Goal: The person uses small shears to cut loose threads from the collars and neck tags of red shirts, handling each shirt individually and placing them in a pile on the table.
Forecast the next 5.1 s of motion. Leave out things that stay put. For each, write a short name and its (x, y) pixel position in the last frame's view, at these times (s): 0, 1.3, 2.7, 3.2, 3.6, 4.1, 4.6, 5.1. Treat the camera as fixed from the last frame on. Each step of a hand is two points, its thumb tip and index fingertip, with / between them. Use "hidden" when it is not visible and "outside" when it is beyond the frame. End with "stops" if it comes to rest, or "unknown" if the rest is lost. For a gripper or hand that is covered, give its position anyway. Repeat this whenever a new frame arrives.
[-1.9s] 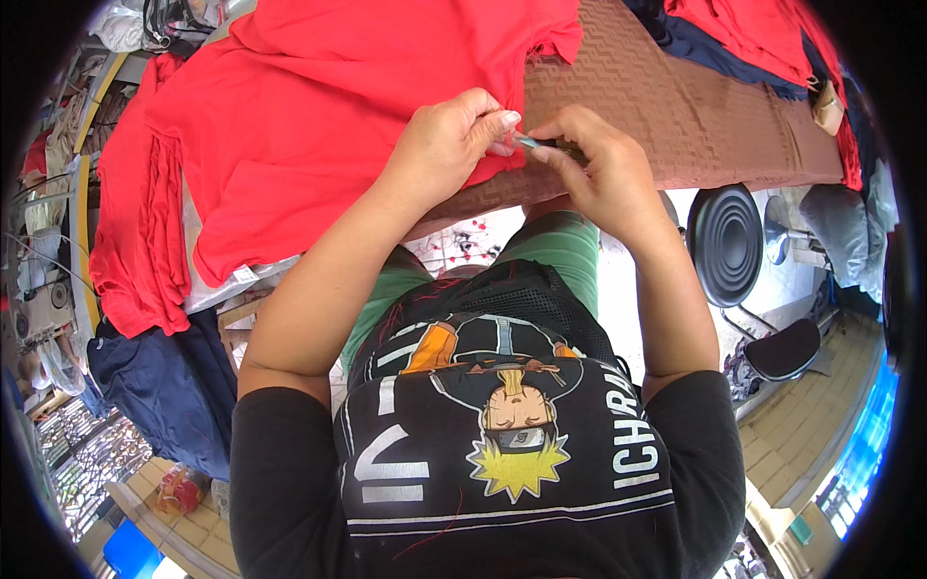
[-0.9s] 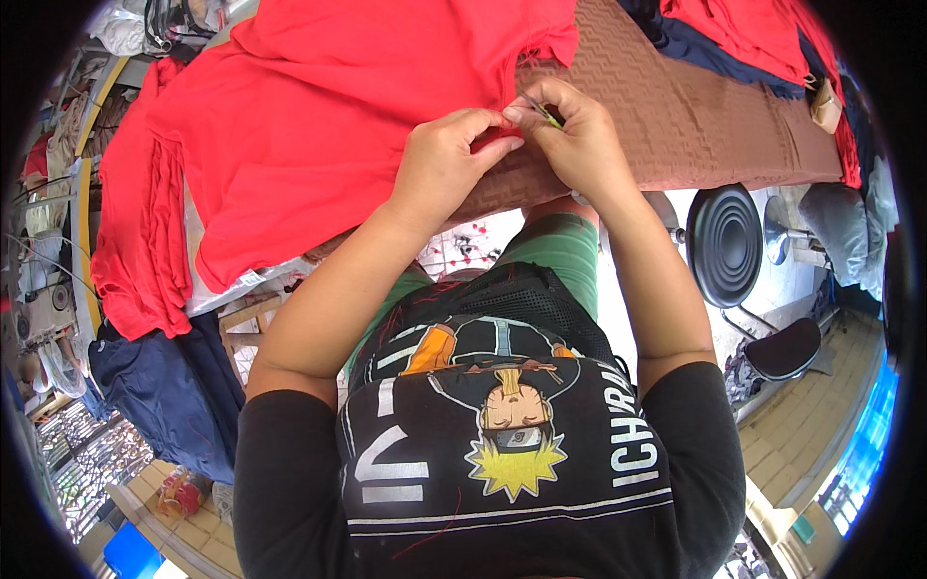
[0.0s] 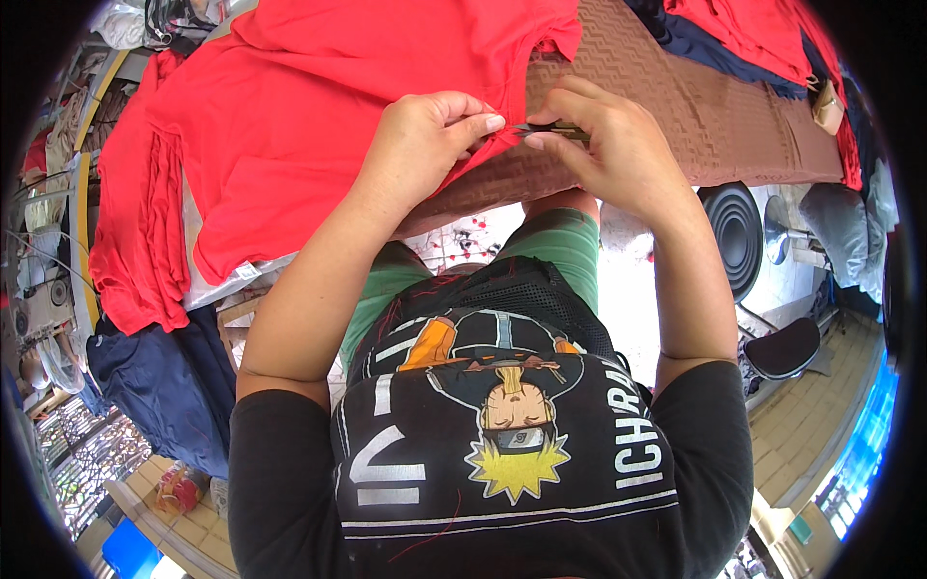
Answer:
red shirt: (336, 119) (335, 118) (335, 118) (335, 118) (353, 67) (377, 77) (358, 100) (363, 105)
small thread snips: (553, 130) (640, 127) hidden hidden (642, 52) hidden (698, 112) (572, 113)
left hand: (494, 121)/(491, 124) (572, 300)/(564, 271) (341, 302)/(344, 278) (442, 147)/(465, 100) (555, 10)/outside (279, 6)/(219, 2) (298, 187)/(254, 114) (463, 139)/(470, 124)
right hand: (537, 143)/(550, 120) (620, 126)/(633, 106) (649, 480)/(589, 474) (695, 342)/(678, 324) (601, 40)/(600, 13) unknown

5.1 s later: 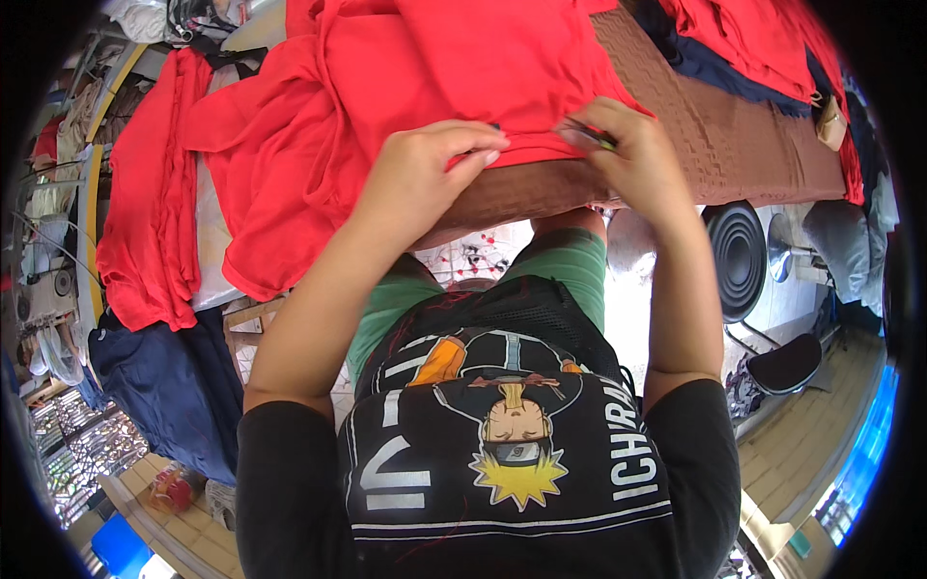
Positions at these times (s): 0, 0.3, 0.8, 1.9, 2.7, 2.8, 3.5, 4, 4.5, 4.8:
red shirt: (384, 116) (389, 128) (387, 134) (389, 133) (386, 98) (375, 119) (387, 131) (394, 74) (420, 126) (414, 115)
small thread snips: (591, 135) (545, 137) (567, 140) (565, 139) (568, 147) (565, 146) (556, 156) (574, 151) (653, 118) (679, 82)
left hand: (488, 155)/(494, 140) (509, 144)/(507, 126) (500, 140)/(496, 137) (519, 155)/(517, 142) (468, 119)/(475, 156) (507, 137)/(505, 141) (511, 147)/(505, 140) (454, 191)/(446, 210) (414, 122)/(419, 112) (414, 111)/(414, 102)
right hand: (571, 138)/(567, 124) (531, 142)/(534, 128) (540, 142)/(540, 123) (547, 145)/(550, 131) (550, 152)/(548, 138) (547, 151)/(546, 139) (542, 161)/(542, 151) (563, 164)/(563, 137) (622, 114)/(630, 118) (649, 66)/(651, 67)

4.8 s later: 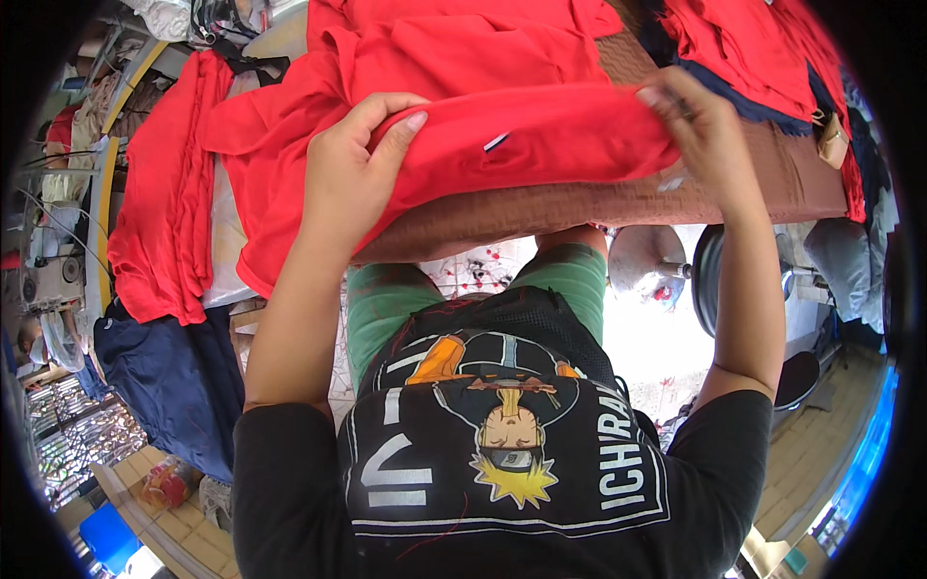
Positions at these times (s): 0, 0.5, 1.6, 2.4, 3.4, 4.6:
red shirt: (427, 130) (420, 99) (412, 129) (411, 125) (424, 124) (414, 146)
small thread snips: (678, 104) (673, 136) (579, 175) (543, 183) (588, 183) (549, 212)
left hand: (429, 128)/(429, 119) (461, 141)/(459, 119) (522, 190)/(542, 140) (481, 175)/(484, 149) (525, 192)/(539, 178) (523, 196)/(521, 196)
right hand: (649, 89)/(652, 90) (645, 134)/(633, 123) (546, 180)/(546, 183) (504, 198)/(510, 200) (561, 190)/(555, 195) (549, 218)/(546, 203)

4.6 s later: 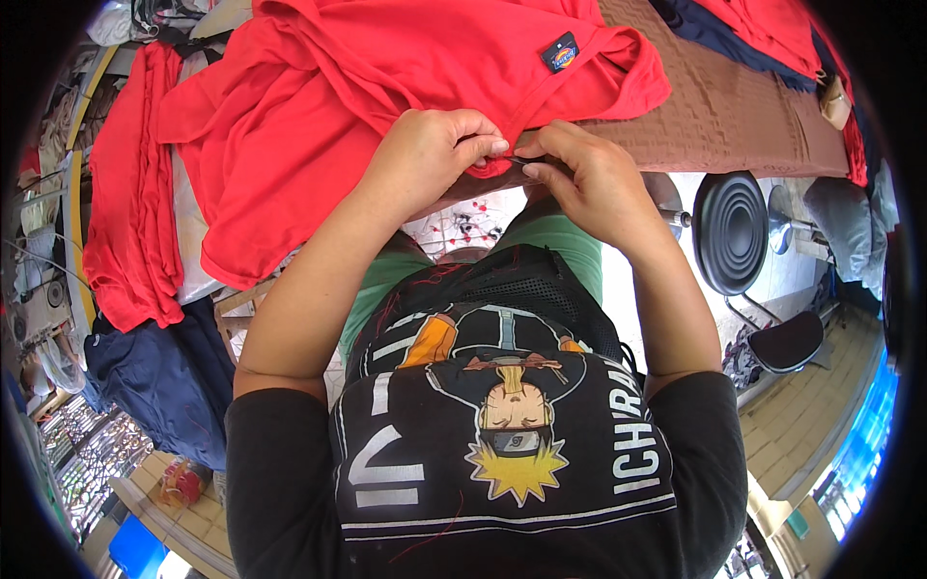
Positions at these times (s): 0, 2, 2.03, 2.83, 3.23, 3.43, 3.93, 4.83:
red shirt: (369, 101) (362, 78) (362, 77) (361, 78) (358, 80) (358, 82) (357, 91) (358, 76)
small thread snips: (533, 161) (546, 120) (550, 121) (559, 144) (561, 131) (560, 147) (564, 148) (568, 160)
left hand: (501, 145)/(499, 145) (469, 143)/(467, 104) (470, 145)/(468, 105) (481, 103)/(479, 98) (494, 128)/(489, 119) (501, 146)/(499, 134) (495, 131)/(490, 126) (440, 197)/(435, 148)
right hand: (533, 168)/(529, 151) (491, 129)/(497, 126) (493, 130)/(498, 123) (510, 147)/(522, 143) (513, 134)/(523, 130) (520, 145)/(529, 133) (547, 159)/(553, 136) (538, 179)/(537, 134)

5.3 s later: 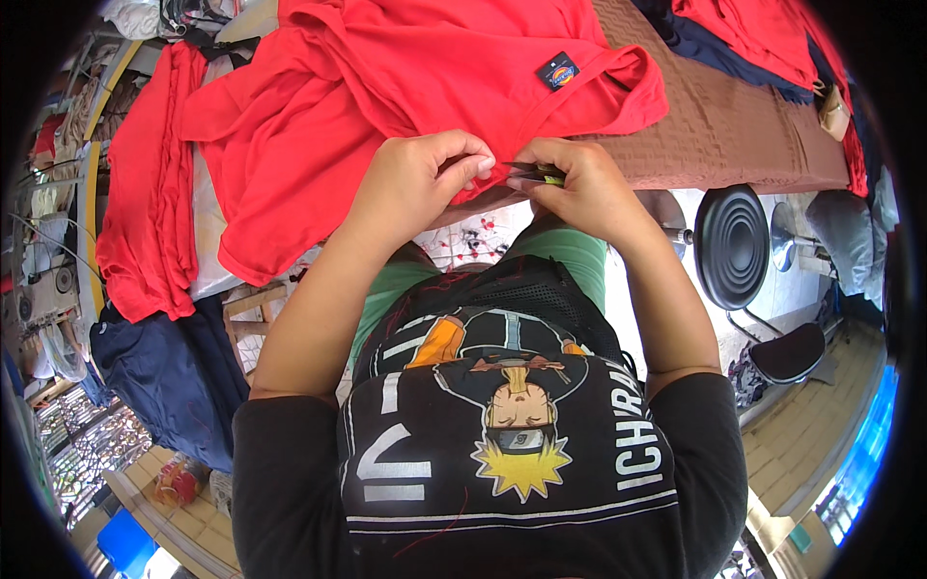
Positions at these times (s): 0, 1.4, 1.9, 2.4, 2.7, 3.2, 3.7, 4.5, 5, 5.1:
red shirt: (380, 109) (380, 105) (380, 105) (379, 106) (379, 106) (377, 105) (365, 101) (375, 108) (362, 90) (362, 90)
small thread snips: (537, 174) (542, 169) (536, 165) (528, 172) (522, 174) (529, 166) (548, 169) (532, 169) (543, 164) (580, 125)
left hand: (480, 167)/(479, 158) (491, 178)/(494, 156) (479, 157)/(481, 154) (480, 156)/(480, 154) (482, 153)/(483, 153) (486, 150)/(484, 153) (451, 195)/(450, 168) (473, 158)/(480, 155) (464, 183)/(457, 162) (363, 191)/(376, 178)
right hand: (520, 187)/(521, 172) (523, 180)/(525, 168) (520, 175)/(525, 155) (514, 185)/(519, 160) (512, 185)/(516, 165) (518, 176)/(520, 159) (524, 186)/(523, 151) (517, 178)/(521, 160) (532, 168)/(531, 147) (564, 136)/(565, 111)

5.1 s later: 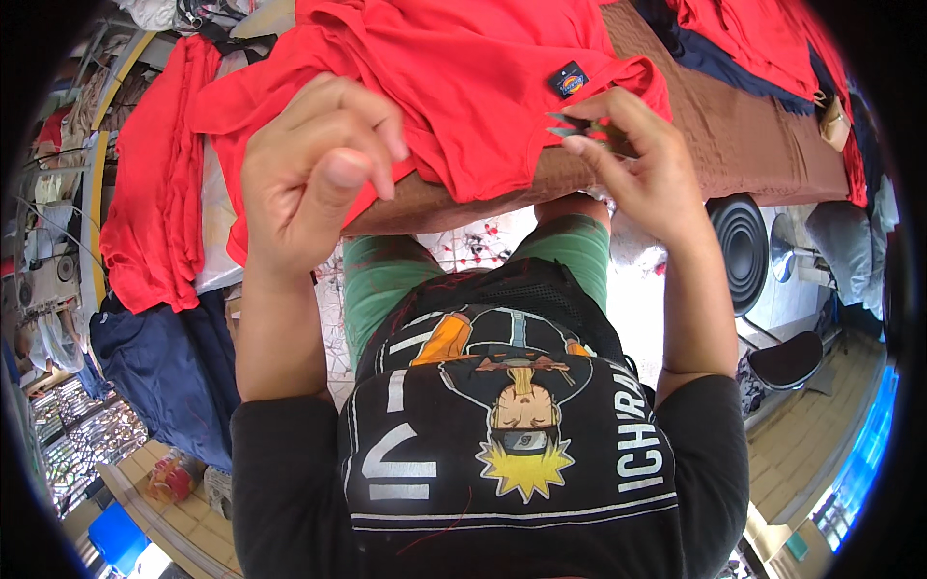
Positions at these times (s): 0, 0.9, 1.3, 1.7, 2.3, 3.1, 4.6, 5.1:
red shirt: (420, 90) (413, 83) (394, 94) (367, 92) (369, 97) (372, 102) (417, 90) (425, 114)
small thread snips: (587, 129) (599, 79) (713, 68) (632, 96) (627, 125) (554, 137) (762, 112) (743, 111)
left hand: (387, 181)/(393, 173) (370, 8)/outside (410, 70)/(440, 81) (480, 109)/(497, 105) (485, 114)/(506, 113) (488, 120)/(510, 126) (438, 120)/(420, 98) (364, 298)/(367, 281)
right hand: (572, 140)/(573, 115) (573, 76)/(575, 55) (682, 54)/(683, 67) (574, 92)/(565, 68) (583, 139)/(586, 113) (567, 152)/(542, 110) (734, 78)/(735, 71) (722, 85)/(724, 79)

